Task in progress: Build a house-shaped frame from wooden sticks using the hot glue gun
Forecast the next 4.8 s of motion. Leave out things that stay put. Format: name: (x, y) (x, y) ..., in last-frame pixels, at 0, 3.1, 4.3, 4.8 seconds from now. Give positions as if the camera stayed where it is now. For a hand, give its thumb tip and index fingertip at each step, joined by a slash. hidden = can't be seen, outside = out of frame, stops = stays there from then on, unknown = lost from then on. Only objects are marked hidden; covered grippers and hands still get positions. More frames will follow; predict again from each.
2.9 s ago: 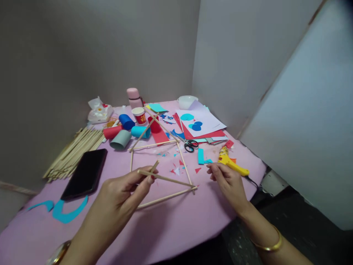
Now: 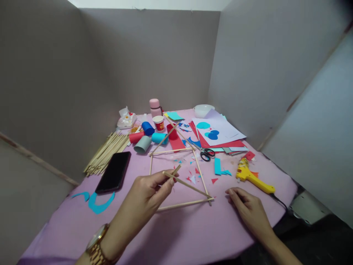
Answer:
wooden stick: (172, 175) (124, 174) (160, 181) (169, 182)
wooden stick: (188, 185) (225, 167) (203, 174) (191, 184)
left hand: (175, 180)/(177, 186) (129, 163)/(135, 157) (164, 182)/(171, 176) (174, 183)/(180, 185)
right hand: (230, 191)/(226, 195) (222, 175)/(213, 174) (206, 185)/(198, 187) (199, 191)/(192, 195)

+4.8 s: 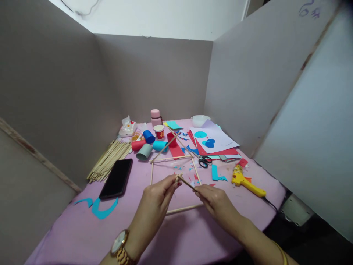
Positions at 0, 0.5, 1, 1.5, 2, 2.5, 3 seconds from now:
left hand: (178, 184)/(183, 187) (183, 185)/(186, 181) stops
right hand: (199, 193)/(192, 197) (198, 194)/(192, 198) (204, 184)/(198, 188) (211, 193)/(205, 194) (225, 193)/(219, 194) (244, 190)/(237, 187) (244, 184)/(245, 176)

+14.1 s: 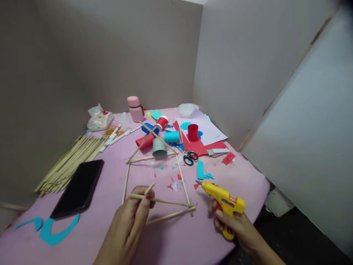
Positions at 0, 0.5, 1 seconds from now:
yellow hot glue gun: (225, 202) (216, 201) (209, 202)
right hand: (215, 212)/(213, 209) (205, 207)/(202, 203) (201, 207)/(199, 204)

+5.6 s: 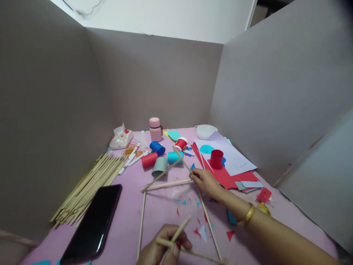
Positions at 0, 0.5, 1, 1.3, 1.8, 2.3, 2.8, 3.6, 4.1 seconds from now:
wooden stick: hidden (174, 233) (182, 243) (172, 237) (157, 238) (139, 241) (150, 240) (170, 252) (169, 256)
wooden stick: hidden (189, 246) (190, 240) (209, 211) (242, 218) (230, 237) (231, 238) (205, 244) (204, 242)
right hand: (190, 176)/(191, 182) (205, 233)/(201, 224) (212, 257)/outside (220, 245)/(220, 256) (231, 249)/(229, 261) outside (229, 261)/outside (220, 264)/outside (221, 264)/outside

